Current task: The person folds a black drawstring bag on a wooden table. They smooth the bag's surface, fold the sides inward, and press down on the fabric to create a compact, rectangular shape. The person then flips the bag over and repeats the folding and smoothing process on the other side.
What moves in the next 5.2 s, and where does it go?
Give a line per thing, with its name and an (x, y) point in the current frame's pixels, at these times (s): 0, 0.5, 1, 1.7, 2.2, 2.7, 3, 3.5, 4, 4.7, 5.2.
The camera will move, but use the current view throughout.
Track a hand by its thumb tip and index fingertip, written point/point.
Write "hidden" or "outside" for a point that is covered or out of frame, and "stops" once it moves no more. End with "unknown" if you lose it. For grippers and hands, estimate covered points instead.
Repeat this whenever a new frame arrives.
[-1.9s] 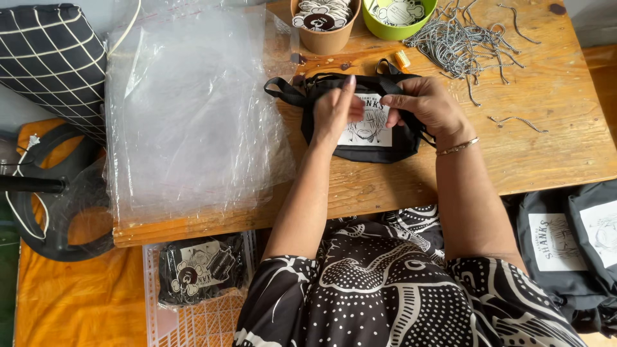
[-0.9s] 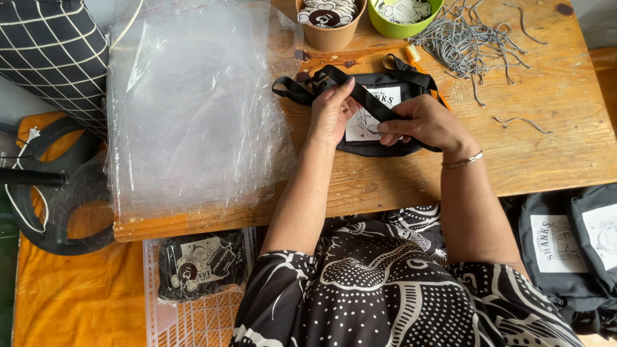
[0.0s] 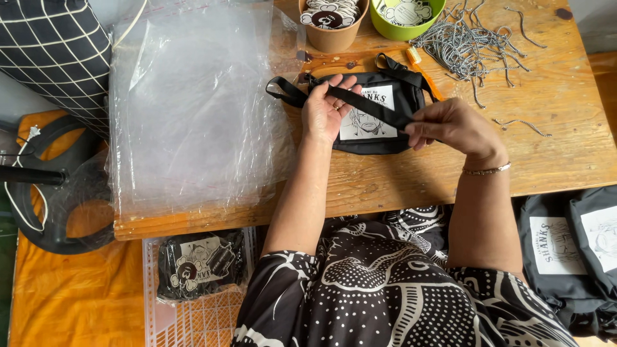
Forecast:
black fabric bag with white Shanks print and strap: (367, 113) (370, 116) (371, 117) (369, 119) (371, 120) stops
left hand: (328, 81)/(341, 77) (331, 83)/(343, 73) (325, 81)/(342, 74) (336, 75)/(351, 79) (345, 82)/(359, 84) (349, 86)/(363, 87) (348, 90)/(359, 88) (358, 93)/(355, 90) (366, 105)/(364, 91) (357, 107)/(362, 96) (360, 87)/(356, 106)
right hand: (406, 132)/(408, 136) (344, 96)/(346, 92) (342, 92)/(343, 96) (347, 100)/(349, 107) (367, 120)/(373, 128) (390, 136)/(392, 148) (402, 148)/(409, 162) (452, 104)/(439, 116) (381, 87)/(376, 79) (351, 70)/(360, 77) (424, 42)/(414, 44)

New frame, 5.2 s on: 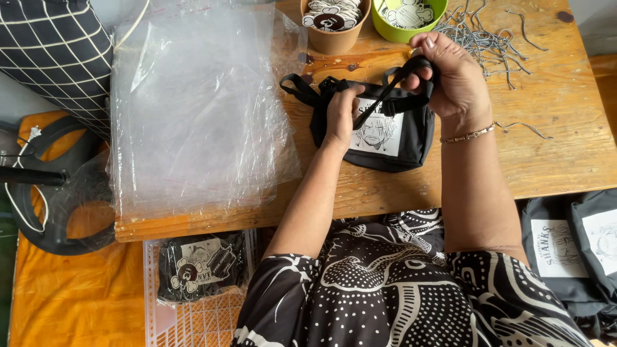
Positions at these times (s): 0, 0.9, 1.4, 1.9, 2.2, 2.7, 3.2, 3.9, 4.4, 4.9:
left hand: (360, 88)/(356, 107) (354, 80)/(349, 109) (351, 95)/(362, 104) (364, 85)/(366, 88) (352, 82)/(363, 87) (339, 75)/(349, 86) (345, 75)/(357, 81) (360, 80)/(373, 89) (372, 103)/(377, 107) (359, 122)/(367, 103)
right hand: (425, 43)/(415, 45) (433, 31)/(432, 33) (366, 77)/(360, 63) (355, 64)/(338, 56) (369, 61)/(372, 50) (391, 105)/(395, 95) (377, 95)/(378, 93) (357, 117)/(359, 102) (378, 96)/(378, 88) (385, 90)/(383, 80)

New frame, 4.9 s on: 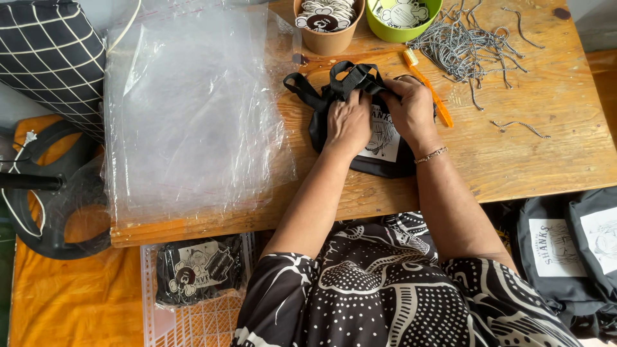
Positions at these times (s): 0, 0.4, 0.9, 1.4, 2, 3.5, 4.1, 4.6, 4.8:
black fabric bag with white Shanks print and strap: (370, 128) (369, 129) (368, 131) (367, 133) (359, 139) (375, 136) stops
left hand: (357, 124)/(365, 105) (365, 110)/(370, 106) (373, 95)/(371, 98) (366, 93)/(364, 95) (363, 88)/(356, 75) (359, 112)/(349, 102) (361, 125)/(348, 112) (365, 122)/(350, 120) (367, 122)/(349, 116)
right hand: (382, 92)/(380, 82) (381, 81)/(377, 71) (386, 95)/(370, 75) (389, 94)/(375, 105) (378, 115)/(361, 103) (366, 104)/(373, 99) (355, 95)/(366, 98) (382, 96)/(385, 89) (381, 94)/(387, 93)

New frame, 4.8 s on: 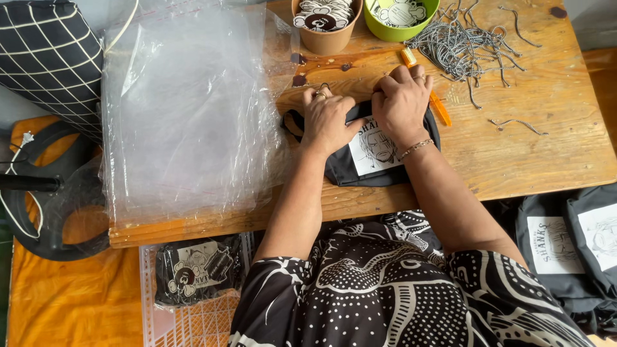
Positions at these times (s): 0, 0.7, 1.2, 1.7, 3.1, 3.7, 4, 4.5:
left hand: (366, 120)/(348, 115) (352, 115)/(350, 111) (357, 115)/(347, 110) (367, 118)/(347, 116) (339, 102)/(339, 100) (343, 101)/(345, 102) (344, 100)/(334, 94) (339, 97)/(333, 99)
right hand: (379, 93)/(384, 92) (368, 121)/(365, 104) (369, 111)/(363, 101) (363, 115)/(368, 111) (327, 82)/(317, 76) (329, 88)/(320, 82) (342, 88)/(333, 82) (357, 107)/(346, 106)

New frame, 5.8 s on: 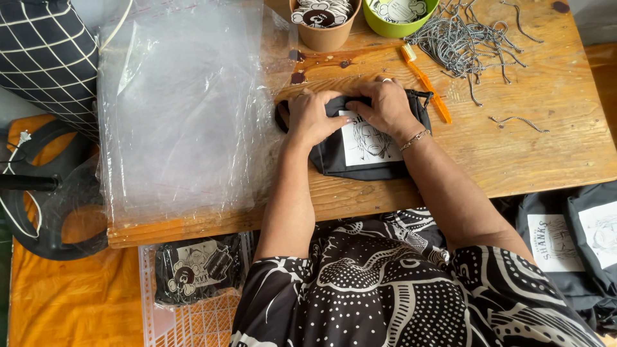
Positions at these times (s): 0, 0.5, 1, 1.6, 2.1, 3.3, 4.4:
left hand: (349, 121)/(340, 97) (342, 117)/(324, 83) (339, 114)/(327, 98) (349, 136)/(323, 95) (345, 137)/(319, 92) (326, 111)/(324, 103) (358, 118)/(345, 86)
right hand: (350, 104)/(357, 102) (348, 109)/(355, 106) (348, 107)/(355, 102) (348, 108)/(355, 104) (346, 107)/(354, 103) (346, 109)/(352, 101) (391, 91)/(383, 88)

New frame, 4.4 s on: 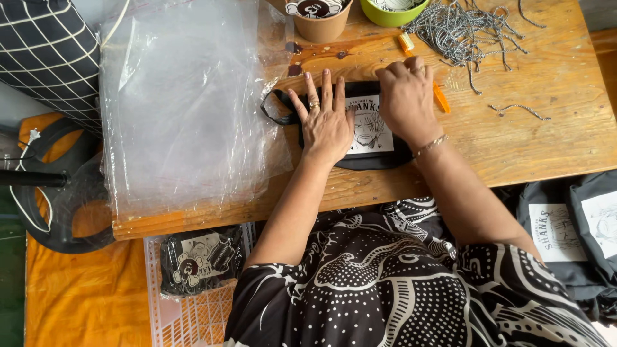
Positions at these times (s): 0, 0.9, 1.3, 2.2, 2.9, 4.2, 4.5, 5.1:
black fabric bag with white Shanks print and strap: (361, 123) (360, 123) (360, 119) (360, 112) (359, 111) (360, 107) (360, 110) (355, 104)
left hand: (354, 110)/(341, 78) (355, 107)/(346, 80) (354, 110)/(338, 81) (341, 93)/(331, 68) (334, 98)/(328, 66) (359, 140)/(329, 117) (348, 124)/(333, 90) (346, 119)/(332, 89)
right hand: (387, 82)/(379, 78) (354, 70)/(377, 71) (338, 125)/(351, 91) (323, 160)/(328, 118) (368, 87)/(362, 77) (327, 84)/(335, 74) (331, 85)/(336, 77) (328, 76)/(334, 72)

